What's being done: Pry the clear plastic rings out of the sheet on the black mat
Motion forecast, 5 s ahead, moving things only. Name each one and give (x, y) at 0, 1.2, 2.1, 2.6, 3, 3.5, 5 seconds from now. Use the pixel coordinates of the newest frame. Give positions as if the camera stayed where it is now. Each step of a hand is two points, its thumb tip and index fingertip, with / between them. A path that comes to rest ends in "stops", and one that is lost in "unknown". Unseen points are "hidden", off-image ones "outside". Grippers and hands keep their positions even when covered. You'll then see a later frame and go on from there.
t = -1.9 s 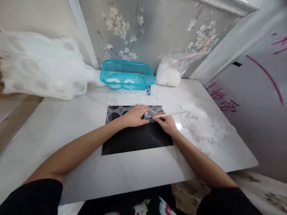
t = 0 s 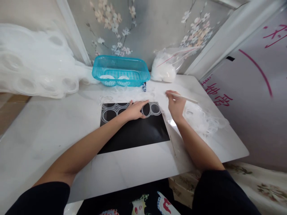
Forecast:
white prying stick: (183, 98) (169, 118) (191, 101) (123, 109) (123, 111) (124, 131) (126, 109)
left hand: (145, 117)/(149, 101) (155, 113)/(155, 102) (129, 112)/(131, 105) (106, 124)/(110, 111) (108, 124)/(112, 112) (111, 124)/(112, 106) (107, 122)/(109, 125)
right hand: (169, 93)/(165, 93) (156, 114)/(153, 114) (173, 99)/(172, 100) (109, 118)/(108, 119) (109, 121)/(109, 122) (111, 126)/(106, 126) (109, 118)/(110, 120)

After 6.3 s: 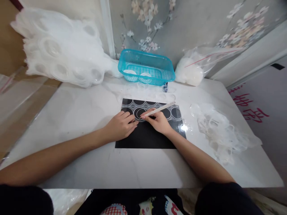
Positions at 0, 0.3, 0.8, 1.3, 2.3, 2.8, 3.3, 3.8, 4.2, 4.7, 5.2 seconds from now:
white prying stick: (159, 109) (158, 110) (160, 116) (153, 131) (173, 112) (171, 122) (215, 90) (185, 113) (184, 114) (212, 96) (241, 100)
left hand: (136, 124)/(137, 123) (136, 124)/(139, 121) (136, 124)/(139, 120) (136, 124)/(137, 123) (151, 131)/(152, 125) (150, 131)/(152, 124) (149, 131)/(151, 124) (164, 128)/(163, 122) (163, 127)/(163, 122) stops
right hand: (142, 116)/(140, 117) (142, 117)/(140, 118) (142, 119)/(139, 119) (143, 120)/(137, 120) (155, 116)/(153, 116) (156, 119)/(151, 119) (193, 83)/(189, 81) (167, 114)/(164, 114) (167, 115)/(164, 115) (195, 91)/(189, 90) (215, 92)/(210, 92)

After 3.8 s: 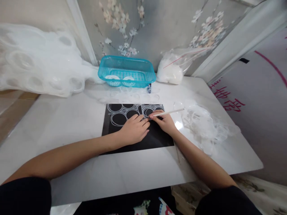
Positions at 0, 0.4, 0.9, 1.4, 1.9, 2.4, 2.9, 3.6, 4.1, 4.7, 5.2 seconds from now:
white prying stick: (167, 113) (166, 114) (188, 95) (213, 96) (178, 109) (178, 111) (200, 85) (166, 124) (174, 117) (178, 122) (164, 109)
bunch of clear plastic rings: hidden hidden hidden hidden hidden hidden hidden (159, 121) (155, 124) (157, 127) (139, 119)
left hand: (149, 130)/(148, 124) (148, 129)/(148, 124) (147, 130)/(148, 125) (147, 128)/(148, 123) (161, 128)/(157, 123) (159, 127)/(158, 121) (158, 128)/(158, 122) (152, 110)/(152, 104) (158, 128)/(157, 125) (154, 130)/(154, 123) (144, 113)/(144, 113)
right hand: (151, 116)/(149, 116) (151, 116)/(148, 117) (173, 91)/(168, 91) (190, 90)/(187, 91) (162, 112)/(160, 114) (162, 113)/(159, 114) (185, 83)/(180, 84) (166, 110)/(163, 112) (164, 117)/(158, 117) (167, 117)/(160, 114) (148, 115)/(136, 113)

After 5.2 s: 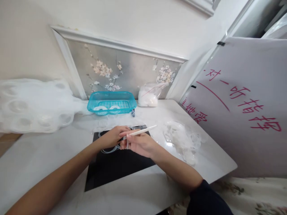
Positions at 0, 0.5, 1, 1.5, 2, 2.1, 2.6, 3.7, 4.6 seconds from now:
white prying stick: (140, 131) (157, 140) (155, 128) (154, 129) (155, 128) (155, 128) hidden hidden (149, 144)
bunch of clear plastic rings: (126, 142) (128, 142) (131, 143) (134, 142) (137, 144) (136, 144) (123, 128) (100, 108) (97, 111)
left hand: (130, 137)/(130, 137) (125, 138)/(123, 140) (129, 151)/(131, 158) (134, 147)/(133, 153) (134, 146)/(133, 153) (133, 146)/(133, 153) (120, 121)/(119, 124) (107, 109)/(101, 112) (111, 154)/(109, 156)
right hand: (129, 138)/(121, 137) (149, 144)/(141, 143) (158, 123)/(150, 124) (156, 124)/(148, 125) (153, 120)/(150, 124) (152, 120)/(150, 123) (139, 124)/(138, 124) (148, 130)/(147, 130) (138, 151)/(137, 152)

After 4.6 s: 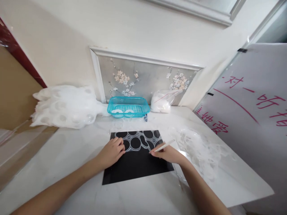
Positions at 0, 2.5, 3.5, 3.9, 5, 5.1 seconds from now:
white prying stick: (162, 147) (223, 140) (172, 138) (170, 139) (165, 165) (173, 163)
large clear plastic ring sheet: hidden (65, 105) (69, 106) (79, 127) (135, 169) (138, 162)
left hand: (125, 152)/(123, 154) (85, 115)/(85, 116) (81, 109)/(79, 111) (72, 111)/(72, 111) (138, 135)/(138, 140) (141, 136)/(138, 138)
right hand: (151, 153)/(150, 154) (203, 127)/(203, 128) (160, 140)/(158, 142) (160, 140)/(158, 144) (138, 144)/(137, 145) (143, 138)/(143, 143)

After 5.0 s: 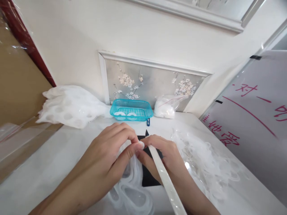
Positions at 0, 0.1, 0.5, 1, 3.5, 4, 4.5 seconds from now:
white prying stick: (166, 179) (175, 178) (205, 150) (200, 138) (243, 140) (263, 147) (242, 136)
large clear plastic ring sheet: (129, 182) (134, 174) (136, 150) (149, 142) (133, 125) (129, 126) (148, 117)
left hand: (137, 142)/(137, 147) (140, 143)/(137, 145) (164, 170)/(164, 160) (153, 154)/(153, 158) (37, 86)/(41, 102) unknown
right hand: (136, 151)/(136, 152) (142, 145)/(143, 150) (168, 123)/(168, 130) (166, 118)/(162, 122) (219, 113)/(221, 116) (234, 114)/(241, 122) (202, 115)/(202, 122)

